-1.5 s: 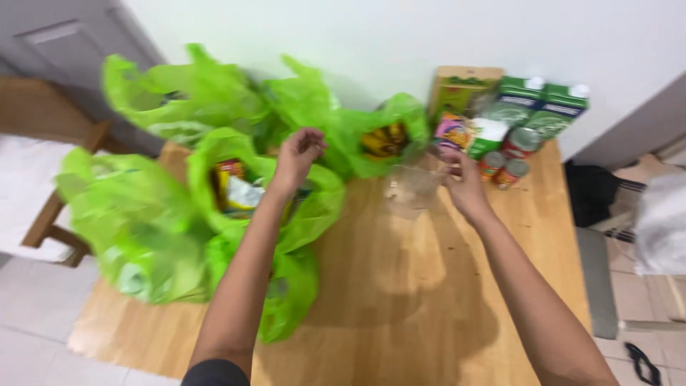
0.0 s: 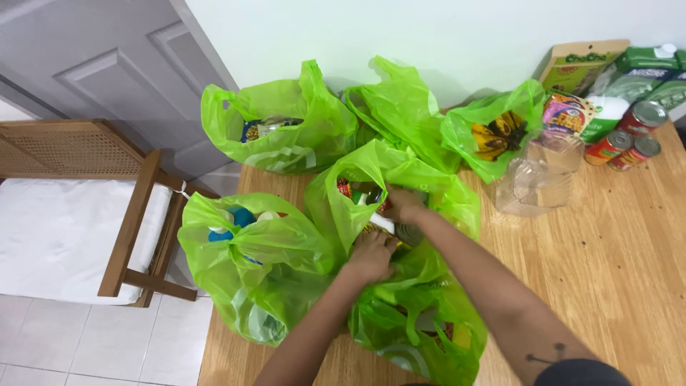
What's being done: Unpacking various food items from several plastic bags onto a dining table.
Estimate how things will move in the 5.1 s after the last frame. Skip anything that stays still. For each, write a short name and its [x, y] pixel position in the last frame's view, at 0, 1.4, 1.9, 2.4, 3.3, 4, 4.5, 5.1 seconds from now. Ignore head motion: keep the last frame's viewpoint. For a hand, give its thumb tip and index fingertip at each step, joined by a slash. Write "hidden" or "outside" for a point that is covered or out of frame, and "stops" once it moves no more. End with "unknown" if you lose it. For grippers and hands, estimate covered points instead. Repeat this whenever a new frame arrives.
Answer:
small red can: [407, 233] [616, 164] [605, 158] [618, 158] stops
blue and yellow can: hidden [441, 200] [441, 200] hidden hidden [419, 198] [454, 220] [526, 240]
left hand: [394, 271]/[394, 238] [607, 160]/[605, 147] [529, 147]/[527, 137] [466, 175]/[462, 168] [423, 193]/[418, 163] [421, 198]/[404, 169] [447, 206]/[440, 188] [517, 222]/[511, 194]
right hand: [381, 216]/[382, 179] [613, 171]/[626, 151] [598, 163]/[632, 150] [565, 166]/[568, 157] [435, 202]/[431, 196] [414, 224]/[420, 183] [466, 218]/[443, 207] [531, 234]/[519, 211]

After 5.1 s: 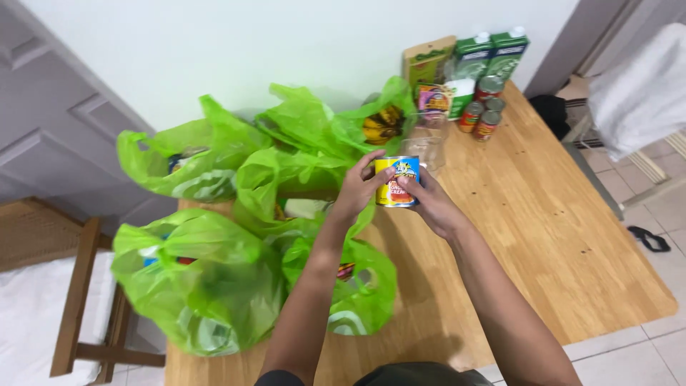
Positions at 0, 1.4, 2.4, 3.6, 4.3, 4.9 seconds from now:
blue and yellow can: [397, 181] [522, 101] [501, 81] stops
wide short can with orange label: hidden [360, 178] hidden hidden [318, 207] [332, 165]
left hand: [391, 172]/[387, 154] [417, 150]/[412, 149] [339, 153]/[336, 151] [314, 211]/[318, 199] [310, 223]/[306, 201] [339, 187]/[314, 145]
right hand: [403, 177]/[399, 166] [508, 116]/[529, 94] [487, 145]/[494, 128] [323, 209]/[322, 196] [313, 211]/[319, 205] [340, 183]/[346, 147]

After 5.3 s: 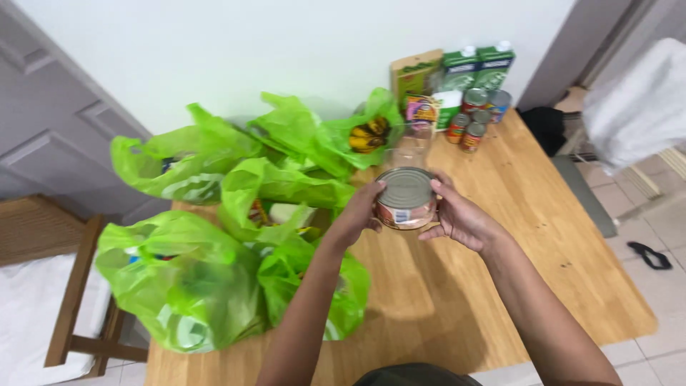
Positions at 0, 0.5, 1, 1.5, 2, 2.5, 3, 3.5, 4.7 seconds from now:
small red can: [473, 136] [473, 136] [473, 136] [473, 136] [487, 123] hidden hidden hidden [484, 127]
small orange-red can: [458, 128] [458, 128] [458, 128] [458, 128] [458, 128] [465, 120] [455, 123] hidden [469, 118]
small orange-red can: [480, 118] [480, 118] [480, 118] [480, 118] [480, 118] [488, 113] [474, 119] [482, 109] [488, 106]
wide short can with orange label: [406, 197] [480, 198] [560, 159] [541, 157] [530, 122] [522, 117] [507, 119] stops
small light blue snack packet: hidden hidden hidden [332, 222] hidden hidden hidden hidden [285, 214]
left hand: [381, 182]/[393, 186] [453, 189]/[482, 211] [548, 187]/[509, 170] [531, 180]/[518, 149] [489, 138]/[500, 110] [499, 127]/[498, 108] [485, 133]/[484, 114] [502, 118]/[488, 96] [302, 246]/[286, 247]
right hand: [437, 180]/[424, 175] [504, 230]/[522, 183] [594, 153]/[561, 145] [562, 155]/[553, 143] [520, 133]/[539, 126] [511, 139]/[531, 124] [502, 142]/[513, 122] [524, 148]/[535, 130] [309, 217]/[302, 201]

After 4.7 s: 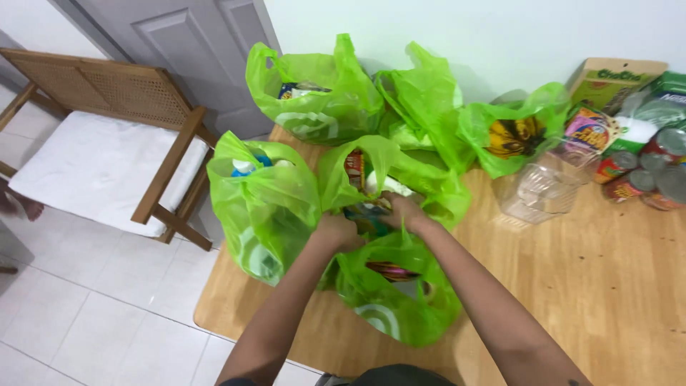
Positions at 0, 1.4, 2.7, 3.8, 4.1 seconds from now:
yellow Nagaraya snack bag: hidden [498, 213] outside [674, 121] outside
small light blue snack packet: [368, 218] [471, 225] [675, 218] [549, 133] [619, 127]
left hand: [365, 243]/[347, 234] [442, 209]/[444, 201] [637, 192]/[630, 183] [534, 152]/[527, 147] [589, 136]/[591, 114]
right hand: [381, 215]/[380, 194] [497, 249]/[510, 205] outside [666, 135]/[660, 130] outside

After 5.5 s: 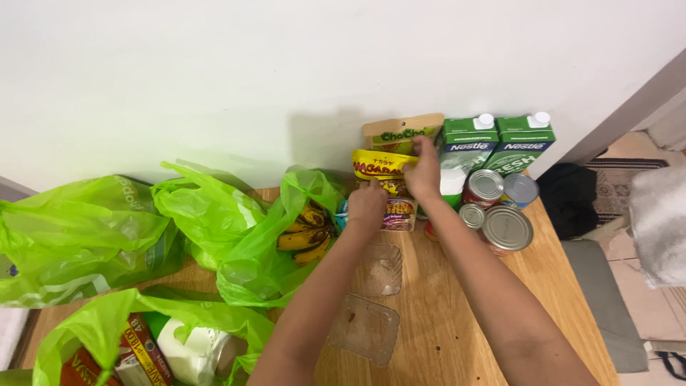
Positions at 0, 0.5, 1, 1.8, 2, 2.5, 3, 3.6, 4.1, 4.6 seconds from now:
small light blue snack packet: [343, 214] [386, 215] [463, 259] [408, 224] [414, 213] [406, 233] [418, 239] [420, 244] [412, 233] [412, 233]
pink and purple snack packet: [398, 212] [379, 245] [393, 223] [392, 193] [388, 190] [390, 195] [401, 209] [409, 213] [392, 206] [392, 206]
left hand: [376, 201]/[375, 197] [391, 176]/[379, 172] [391, 195]/[383, 190] [372, 208]/[368, 196] [378, 204]/[363, 197] [383, 215]/[361, 197] [384, 207]/[372, 194] [392, 212]/[375, 193] [196, 353]/[215, 344] [174, 377]/[168, 355]
right hand: [406, 166]/[414, 144] [401, 233]/[404, 215] [466, 264]/[475, 233] [389, 234]/[372, 234] [398, 231]/[376, 226] [414, 250]/[414, 226] [414, 282]/[414, 250] [418, 286]/[422, 253] [370, 340]/[366, 322] [178, 365]/[174, 356]

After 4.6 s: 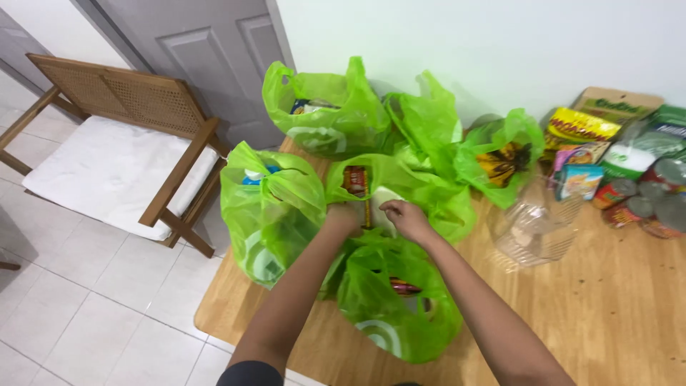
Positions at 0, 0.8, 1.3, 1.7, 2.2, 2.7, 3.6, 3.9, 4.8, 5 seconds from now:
orange Nagaraya snack bag: hidden [396, 180] [530, 175] [626, 112] [596, 116] [595, 144] [566, 168] [587, 156] [599, 155] [599, 155]
pink and purple snack packet: [579, 155] [579, 155] [579, 155] [579, 155] [558, 172] hidden hidden [580, 185] stops
left hand: [362, 226]/[354, 212] [368, 222]/[365, 178] [513, 196]/[507, 180] [591, 130]/[584, 109] [565, 134]/[559, 116] [569, 155]/[561, 142] [543, 192]/[542, 181] [556, 175]/[548, 165] [537, 229]/[535, 221] [451, 224]/[448, 221]
right hand: [387, 211]/[382, 205] [408, 177]/[401, 180] [643, 231]/[597, 225] [628, 211]/[643, 180] [576, 195]/[551, 158] [584, 205]/[560, 184] [588, 212]/[578, 185] [587, 205]/[581, 167] [592, 221]/[616, 186] [555, 226]/[568, 201]

